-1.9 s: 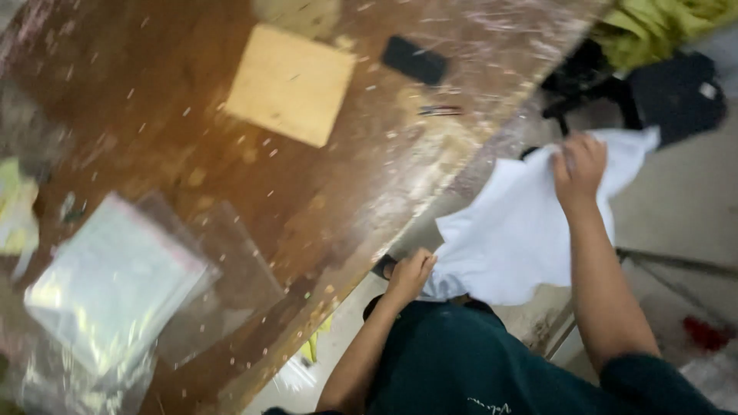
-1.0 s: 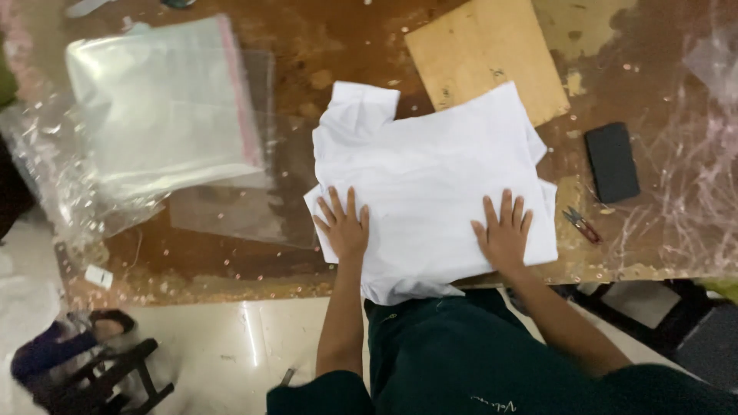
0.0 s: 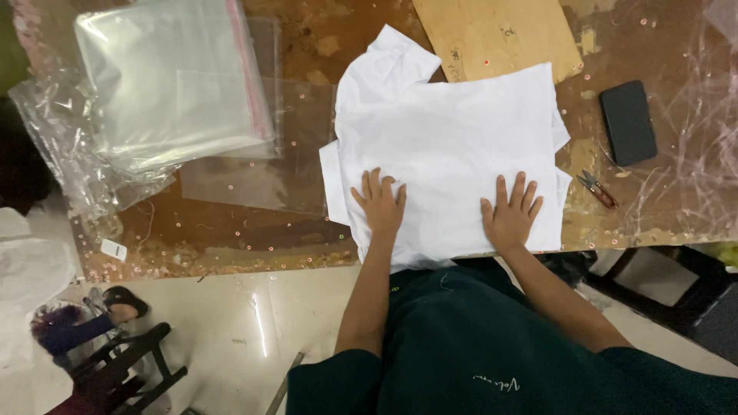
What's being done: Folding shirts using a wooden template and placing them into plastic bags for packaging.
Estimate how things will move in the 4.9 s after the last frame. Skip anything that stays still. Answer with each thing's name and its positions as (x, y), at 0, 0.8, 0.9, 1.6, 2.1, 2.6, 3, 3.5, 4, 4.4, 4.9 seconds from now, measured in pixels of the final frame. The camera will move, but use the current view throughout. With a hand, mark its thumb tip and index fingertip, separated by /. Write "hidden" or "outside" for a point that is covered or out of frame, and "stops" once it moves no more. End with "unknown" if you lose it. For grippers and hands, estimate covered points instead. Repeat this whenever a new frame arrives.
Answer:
wooden folding board: (498, 32) (498, 32) (498, 32) (500, 15) outside (487, 88) (402, 136) (385, 174) (383, 171) (381, 173) (372, 161)
left hand: (403, 185)/(392, 180) (364, 196)/(354, 176) (382, 194)/(369, 175) (383, 190)/(373, 168) (382, 193)/(372, 173) (392, 238)/(387, 223) (349, 255)/(356, 241) (331, 234)/(321, 224) (330, 234)/(320, 223) (332, 237)/(321, 225) (340, 257)/(339, 262)
right hand: (482, 199)/(501, 177) (502, 174)/(518, 160) (517, 145)/(532, 130) (546, 25)/(572, 22) outside/(704, 2) (593, 136)/(603, 138) (430, 100)/(404, 77) (379, 174)/(374, 150) (451, 252)/(449, 227) (444, 251)/(442, 227) (504, 244)/(510, 224)

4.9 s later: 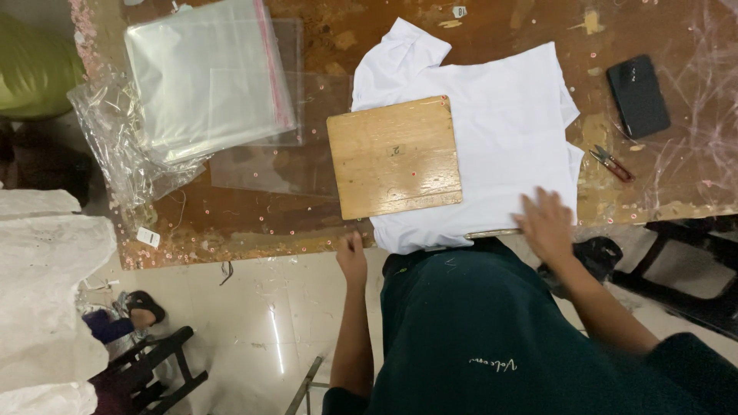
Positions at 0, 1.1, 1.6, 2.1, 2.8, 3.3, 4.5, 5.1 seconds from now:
white shirt: (477, 144) (490, 132) (482, 128) (480, 117) (473, 125) (465, 141) (465, 141) (462, 133)
left hand: (356, 233)/(356, 240) (400, 201)/(407, 193) (429, 211)/(429, 192) (412, 176)/(407, 164) (393, 55)/(378, 48) (396, 168)/(404, 161) (396, 128)/(378, 107) (397, 127)/(379, 106)
right hand: (516, 215)/(521, 195) (574, 178)/(587, 176) (495, 206)/(497, 184) (584, 147)/(597, 141) (511, 67)/(514, 61) (535, 118)/(539, 99) (519, 104)/(539, 83) (520, 103)/(539, 80)

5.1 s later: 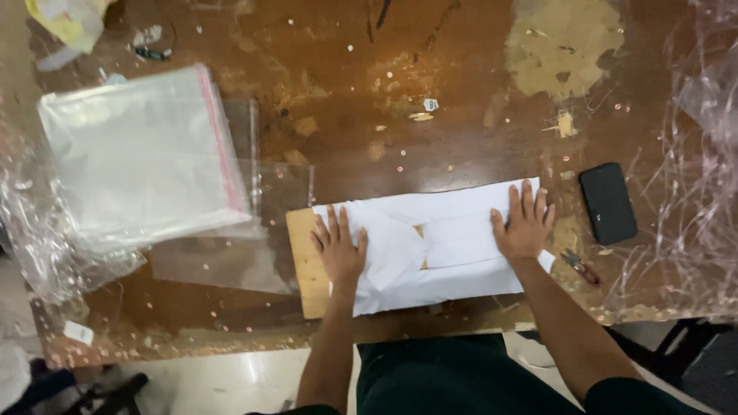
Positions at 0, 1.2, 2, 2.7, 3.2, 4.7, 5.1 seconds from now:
white shirt: (432, 246) (434, 253) (386, 258) (358, 268) (380, 275) (407, 235) (408, 251)
wooden folding board: (304, 263) (304, 263) (304, 263) (300, 266) (325, 232) (440, 296) (443, 306)
left hand: (363, 234)/(342, 212) (533, 302)/(533, 276) (421, 290)/(422, 281) (330, 330)/(322, 332) (319, 304)/(308, 304) (367, 292)/(363, 284) (365, 251)/(367, 233)
right hand: (492, 216)/(512, 192) (520, 207)/(526, 190) (393, 217)/(380, 209) (347, 214)/(345, 194) (394, 223)/(400, 211) (484, 240)/(483, 230) (466, 322)/(463, 313)

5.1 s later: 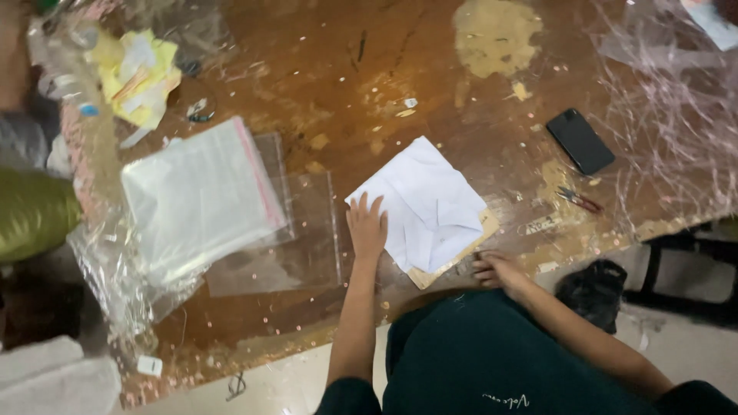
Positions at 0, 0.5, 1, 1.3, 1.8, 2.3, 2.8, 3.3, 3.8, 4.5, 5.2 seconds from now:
white shirt: (417, 205) (425, 207) (424, 197) (423, 203) (434, 224) (425, 225) (438, 224) (444, 225) (447, 226) (496, 225) (486, 235)
wooden folding board: (461, 251) (485, 260) (570, 254) (542, 170) (462, 87) stops
clear plastic bag: (277, 248) (277, 248) (277, 248) (277, 248) (277, 248) (277, 248) (277, 248) (277, 248) (287, 236) (369, 246) (367, 231)
left hand: (383, 214)/(381, 199) (410, 194)/(404, 175) (446, 219)/(441, 198) (460, 242)/(457, 220) (430, 250)/(418, 236) (419, 258)/(396, 264) (427, 249)/(399, 233) (383, 243)/(378, 236) (346, 253)/(342, 254) (453, 261)/(439, 242) (417, 225)/(427, 212)
right hand: (483, 255)/(481, 256) (507, 275)/(508, 272) (624, 292)/(620, 293) (595, 195)/(590, 199) (519, 134)/(533, 127) (457, 210)/(464, 202) (464, 216)/(472, 190) (449, 228)/(455, 226) (450, 228)/(455, 225) (500, 227)/(499, 224) (500, 251)/(498, 246)

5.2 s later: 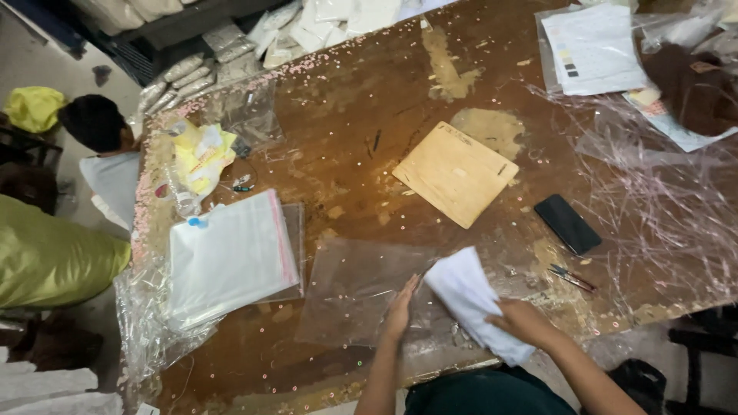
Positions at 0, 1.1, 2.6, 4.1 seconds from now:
white shirt: (475, 302) (423, 243) (435, 262) (414, 240)
clear plastic bag: (369, 294) (418, 252) (431, 261) (420, 252)
left hand: (411, 289)/(421, 277) (492, 331)/(505, 309) (418, 296)/(413, 295) (426, 328)/(419, 296)
right hand: (488, 318)/(488, 314) (436, 271)/(440, 262) (461, 284)/(473, 270) (458, 317)/(456, 287)

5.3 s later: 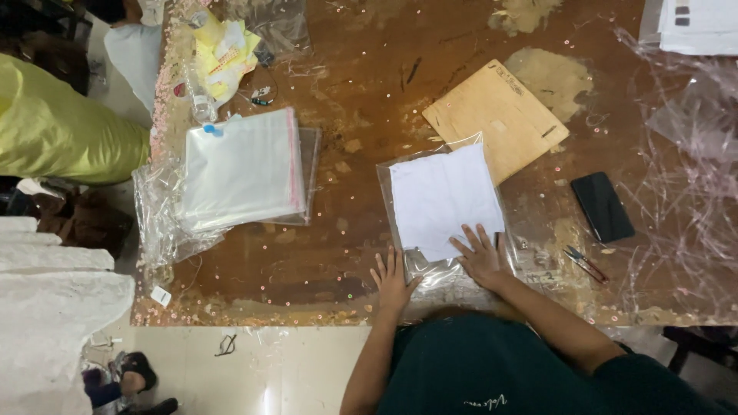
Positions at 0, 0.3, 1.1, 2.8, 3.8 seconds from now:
left hand: (423, 279)/(401, 249) (425, 282)/(401, 252) (410, 283)/(395, 261) (387, 271)/(395, 274) (396, 279)/(395, 280)
right hand: (458, 258)/(453, 241) (469, 252)/(463, 240) (422, 270)/(420, 251) (701, 280)/(728, 260) (501, 276)/(491, 267)

